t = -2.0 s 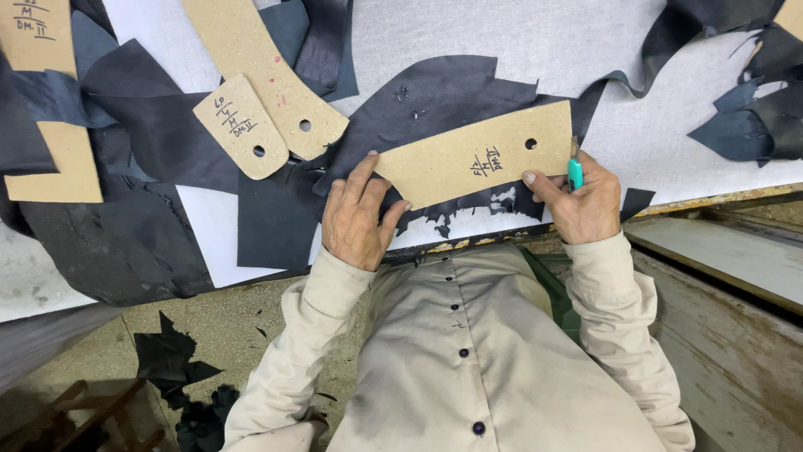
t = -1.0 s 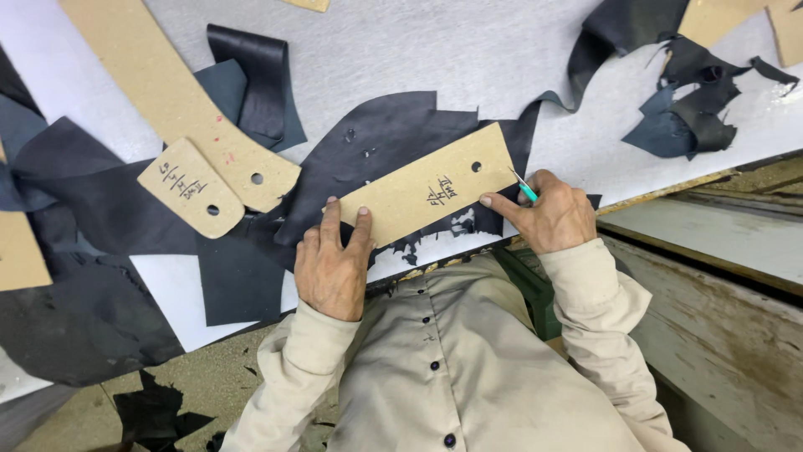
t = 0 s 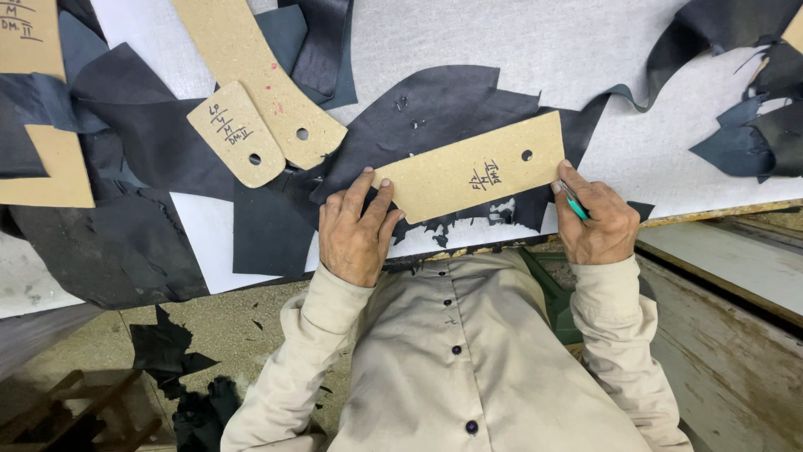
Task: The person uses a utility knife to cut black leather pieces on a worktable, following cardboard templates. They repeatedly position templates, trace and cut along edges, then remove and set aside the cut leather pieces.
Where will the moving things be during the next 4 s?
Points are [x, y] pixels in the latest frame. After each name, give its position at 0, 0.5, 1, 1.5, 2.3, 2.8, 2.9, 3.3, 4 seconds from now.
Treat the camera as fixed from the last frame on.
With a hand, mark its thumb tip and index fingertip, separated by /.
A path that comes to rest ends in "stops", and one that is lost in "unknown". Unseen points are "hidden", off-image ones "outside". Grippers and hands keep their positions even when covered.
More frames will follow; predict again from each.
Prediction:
teal utility knife: [575, 205] [578, 205] [608, 191] [640, 175] [568, 176] [423, 152] [393, 157] [377, 170] [646, 104]
long cardboard template marked F/2: [469, 168] [479, 165] [500, 163] [472, 175] [472, 170] [474, 162] [480, 164] [487, 168] [474, 176]
left hand: [399, 216]/[386, 184] [401, 203]/[399, 186] [451, 194]/[526, 141] [426, 190]/[495, 152] [438, 192]/[505, 145] [485, 237]/[477, 181] [503, 253]/[477, 182] [512, 272]/[478, 196] [505, 283]/[474, 189]
right hand: [558, 188]/[565, 164] [563, 207]/[573, 178] [454, 236]/[430, 218] [554, 191]/[541, 181] [574, 192]/[576, 169] [457, 162]/[440, 148] [424, 160]/[403, 148] [412, 175]/[382, 159] [554, 117]/[534, 111]

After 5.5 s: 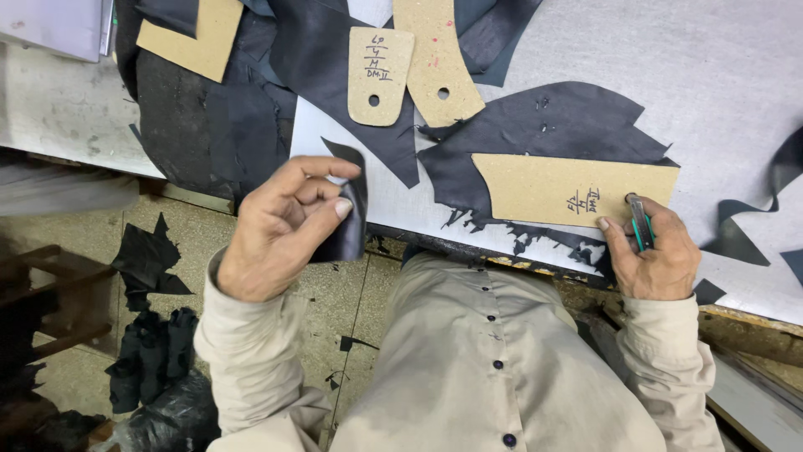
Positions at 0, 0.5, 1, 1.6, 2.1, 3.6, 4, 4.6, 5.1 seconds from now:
teal utility knife: [641, 225] [633, 224] [635, 225] [639, 225] [635, 223] hidden [506, 263] [670, 294] [659, 253]
long cardboard template marked F/2: [573, 192] [568, 191] [569, 191] [573, 193] [568, 192] [599, 217] [592, 212] [576, 238] [569, 251]
wide black leather panel: [344, 211] [431, 159] [446, 86] [430, 96] [354, 9] [343, 7] stops
left hand: [341, 206]/[347, 176] [420, 148]/[431, 106] [352, 118]/[374, 101] [338, 115]/[333, 80] outside [598, 205]/[579, 191] [594, 206]/[591, 192] [542, 254]/[583, 223] [509, 262]/[524, 225]
right hand: [604, 222]/[635, 205] [601, 223]/[630, 201] [600, 223]/[631, 200] [604, 223]/[634, 201] [602, 223]/[633, 200] [508, 246]/[507, 219] [510, 284]/[518, 264] [629, 268]/[677, 242] [619, 260]/[632, 241]

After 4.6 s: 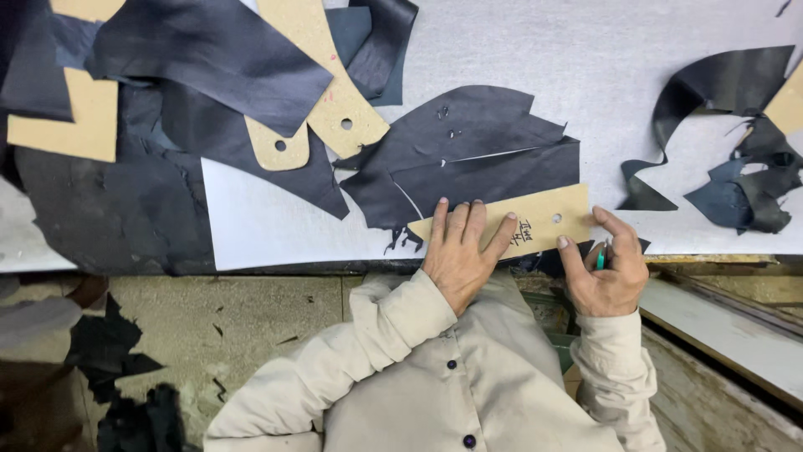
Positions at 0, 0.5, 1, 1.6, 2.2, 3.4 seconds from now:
teal utility knife: [601, 257] [586, 221] [612, 197] [637, 214] [620, 217] [579, 256]
long cardboard template marked F/2: [508, 226] [506, 239] [681, 118] stops
long black leather panel: [489, 176] [489, 176] [488, 186] [531, 188] [528, 188] [547, 185]
left hand: [483, 248]/[510, 212] [456, 263]/[458, 226] [405, 228]/[396, 196] [401, 218]/[397, 193] [453, 246]/[486, 221] [486, 201]/[511, 177]
right hand: [562, 241]/[595, 208] [553, 235]/[561, 215] [590, 183]/[610, 173] [602, 198]/[622, 188] [588, 202]/[615, 182] [495, 241]/[498, 222]

